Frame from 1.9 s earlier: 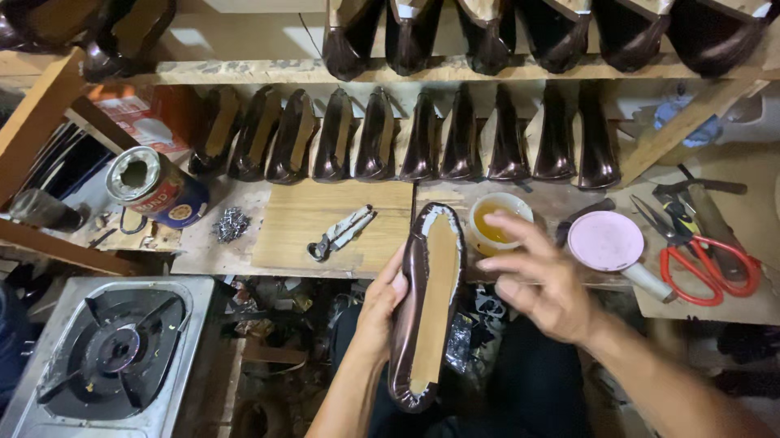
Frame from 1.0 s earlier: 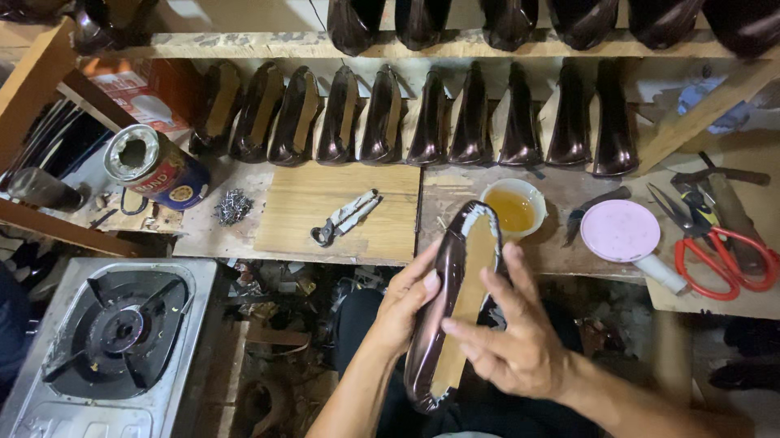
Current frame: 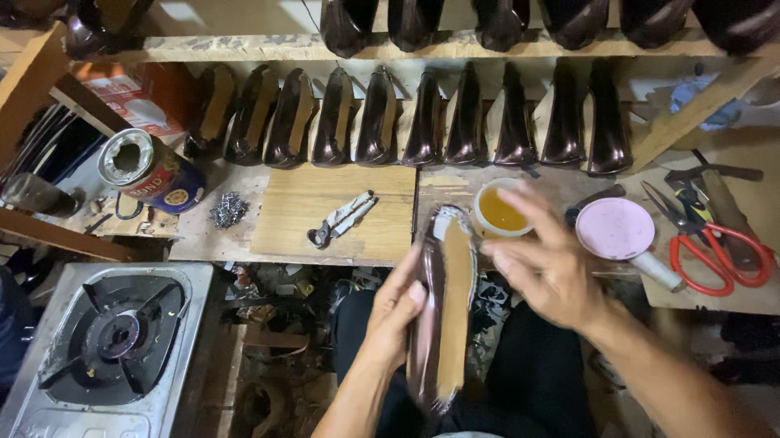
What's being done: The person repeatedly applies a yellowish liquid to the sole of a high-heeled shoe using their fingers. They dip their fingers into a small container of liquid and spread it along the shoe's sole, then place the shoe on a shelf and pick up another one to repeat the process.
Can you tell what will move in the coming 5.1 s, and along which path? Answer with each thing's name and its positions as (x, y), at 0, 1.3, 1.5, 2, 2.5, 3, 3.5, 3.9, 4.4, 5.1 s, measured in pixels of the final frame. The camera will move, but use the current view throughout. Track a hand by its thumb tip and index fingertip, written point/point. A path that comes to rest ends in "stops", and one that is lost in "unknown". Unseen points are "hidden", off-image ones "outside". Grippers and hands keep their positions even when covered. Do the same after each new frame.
glossy dark brown shoe on a last: (441, 310) (455, 319) (458, 320) (458, 322) (432, 316) (403, 294) (439, 280) (448, 281) (451, 287) (442, 283)
left hand: (423, 290)/(422, 243) (449, 310)/(448, 254) (452, 319)/(449, 260) (452, 320)/(447, 261) (399, 270)/(425, 256) (371, 274)/(391, 249) (413, 260)/(414, 228) (422, 255)/(427, 227) (430, 256)/(440, 233) (418, 253)/(431, 230)
right hand: (496, 258)/(489, 249) (473, 301)/(459, 283) (490, 274)/(477, 250) (490, 274)/(476, 252) (469, 283)/(461, 266) (501, 236)/(512, 223) (456, 367)/(435, 331) (462, 375)/(438, 351) (465, 389)/(440, 365) (459, 399)/(440, 374)

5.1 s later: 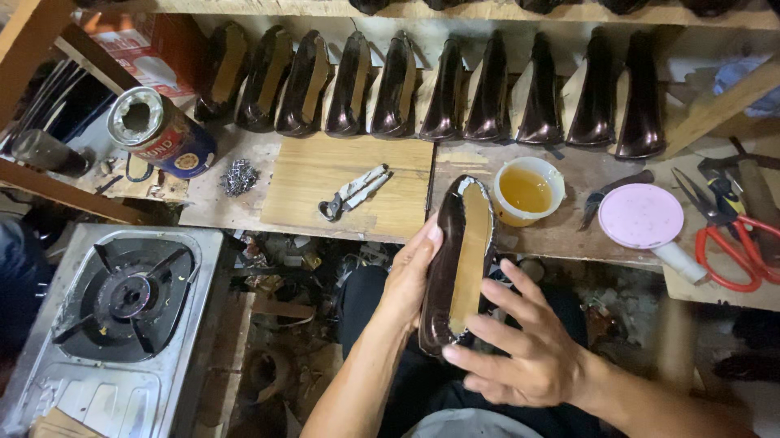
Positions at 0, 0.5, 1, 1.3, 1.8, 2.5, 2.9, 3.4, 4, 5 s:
glossy dark brown shoe on a last: (458, 265) (438, 280) (396, 266) (411, 298) (436, 267) (458, 266) (458, 268) (457, 273) (454, 278) (452, 272)
left hand: (435, 233)/(450, 209) (410, 261)/(411, 218) (331, 276)/(393, 230) (360, 272)/(436, 258) (397, 266)/(426, 224) (428, 255)/(446, 223) (428, 252)/(446, 225) (425, 250)/(453, 229) (419, 247)/(451, 231) (421, 272)/(432, 222)
right hand: (473, 384)/(454, 358) (528, 226)/(540, 213) (536, 246)/(514, 227) (515, 219)/(529, 194) (524, 222)/(527, 237) (463, 353)/(441, 330) (455, 351)/(435, 330) (449, 367)/(429, 344) (451, 373)/(435, 353) (464, 335)/(449, 314)

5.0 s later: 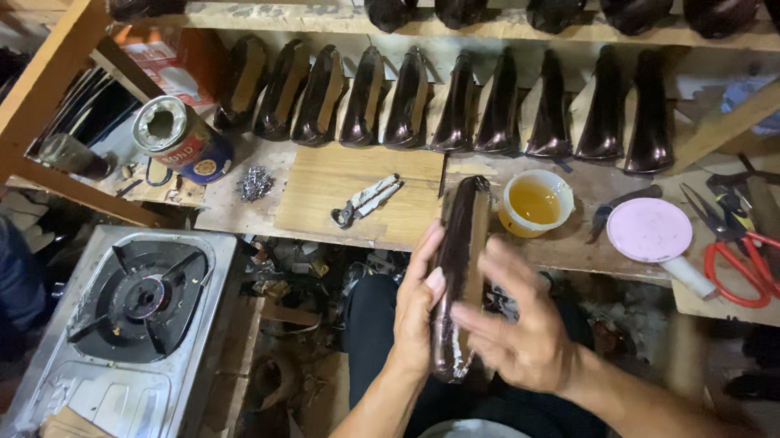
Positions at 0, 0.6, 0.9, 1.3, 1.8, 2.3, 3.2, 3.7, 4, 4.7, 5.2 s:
glossy dark brown shoe on a last: (462, 277) (450, 282) (464, 294) (476, 295) (470, 285) (488, 304) (493, 313) (453, 301) (451, 303) (461, 315) (449, 308)
left hand: (432, 276)/(443, 229) (418, 279)/(422, 234) (432, 274)/(449, 244) (447, 279)/(458, 244) (444, 273)/(449, 239) (460, 304)/(470, 257) (463, 321)/(475, 270) (418, 291)/(448, 246) (414, 295)/(445, 251) (425, 304)/(462, 264) (401, 282)/(439, 243)
right hand: (473, 339)/(458, 318) (522, 232)/(540, 216) (513, 292)/(503, 259) (495, 313)/(481, 264) (474, 371)/(455, 349) (506, 311)/(492, 290) (539, 274)/(530, 248) (536, 235)/(547, 225) (539, 226)/(549, 226) (530, 272)/(506, 240) (537, 281)/(513, 251)

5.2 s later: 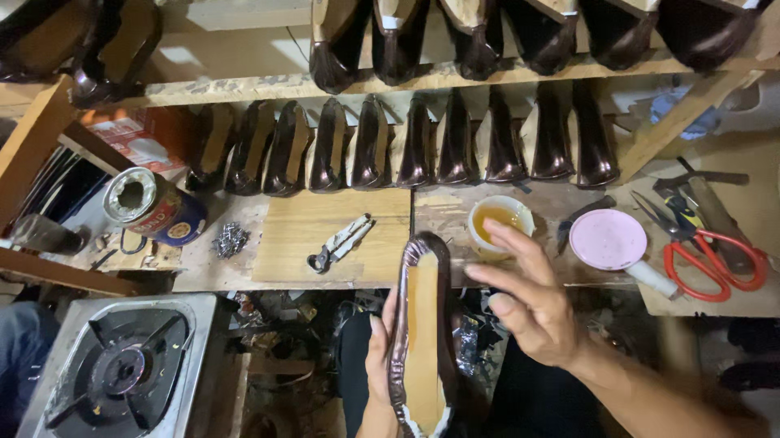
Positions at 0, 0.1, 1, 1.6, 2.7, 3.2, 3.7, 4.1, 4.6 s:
glossy dark brown shoe on a last: (422, 336) (416, 321) (436, 346) (440, 325) (413, 296) (426, 293) (443, 327) (435, 318) (441, 326)
left hand: (372, 317)/(408, 274) (372, 322)/(379, 271) (395, 359)/(430, 308) (400, 341)/(430, 293) (380, 304)/(404, 269) (396, 298)/(411, 267) (407, 345)/(429, 290) (404, 337)/(415, 285) (386, 339)/(409, 304)
right hand: (494, 300)/(470, 274) (488, 320)/(468, 274) (493, 259)/(496, 230) (460, 358)/(441, 337) (488, 264)/(498, 267) (452, 383)/(430, 359) (474, 307)/(454, 264) (462, 331)/(459, 284) (495, 274)/(494, 202)

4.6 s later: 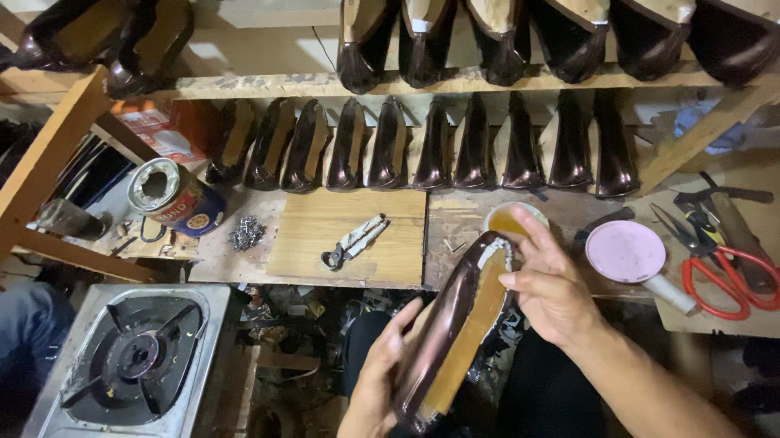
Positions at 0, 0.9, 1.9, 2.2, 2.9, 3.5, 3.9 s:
glossy dark brown shoe on a last: (453, 331) (220, 61) (217, 14) (221, 43) stops
glossy dark brown shoe on a last: (366, 39) (366, 39) (366, 39) (366, 39) (319, 29) (378, 347) (410, 337)
left hand: (400, 340)/(422, 306) (176, 151)/(209, 142) (149, 62)/(171, 61) (180, 96)/(216, 106) (300, 74)/(320, 57) (352, 348)/(376, 314) (386, 325)/(406, 297)
right hand: (511, 282)/(513, 209) (430, 247)/(433, 217) (433, 250)/(431, 230) (433, 250)/(432, 231) (433, 253)/(434, 233) (497, 254)/(498, 234) (517, 260)/(525, 243)

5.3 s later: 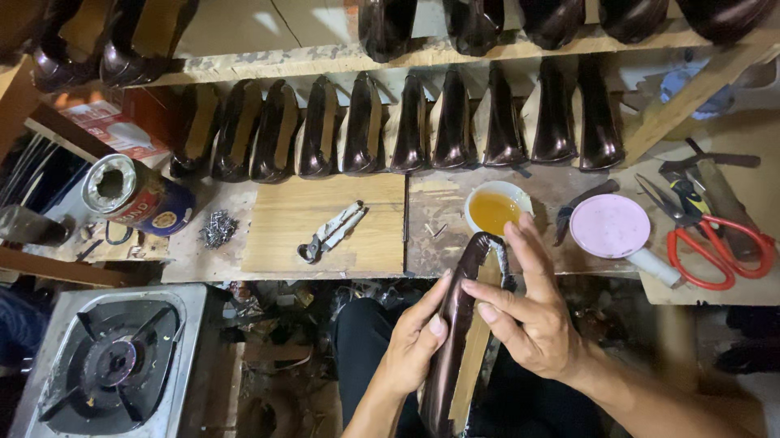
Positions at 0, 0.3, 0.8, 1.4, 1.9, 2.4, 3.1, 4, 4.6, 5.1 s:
glossy dark brown shoe on a last: (466, 337) (461, 338) (418, 304) (437, 282) (453, 292) (454, 296) (436, 287) (441, 331) (452, 336) (453, 337)
left hand: (443, 324)/(450, 276) (443, 324)/(446, 276) (383, 286)/(411, 266) (407, 267)/(415, 237) (424, 267)/(440, 241) (425, 265)/(448, 247) (399, 259)/(432, 248) (413, 332)/(420, 263) (434, 348)/(438, 272) (438, 355)/(437, 278)
right hand: (484, 310)/(467, 292) (476, 307)/(464, 283) (487, 250)/(499, 213) (457, 395)/(432, 361) (461, 391)/(434, 365) (457, 396)/(436, 380) (459, 394)/(440, 368) (465, 319)/(447, 271) (459, 324)/(441, 311) (476, 297)/(459, 266)

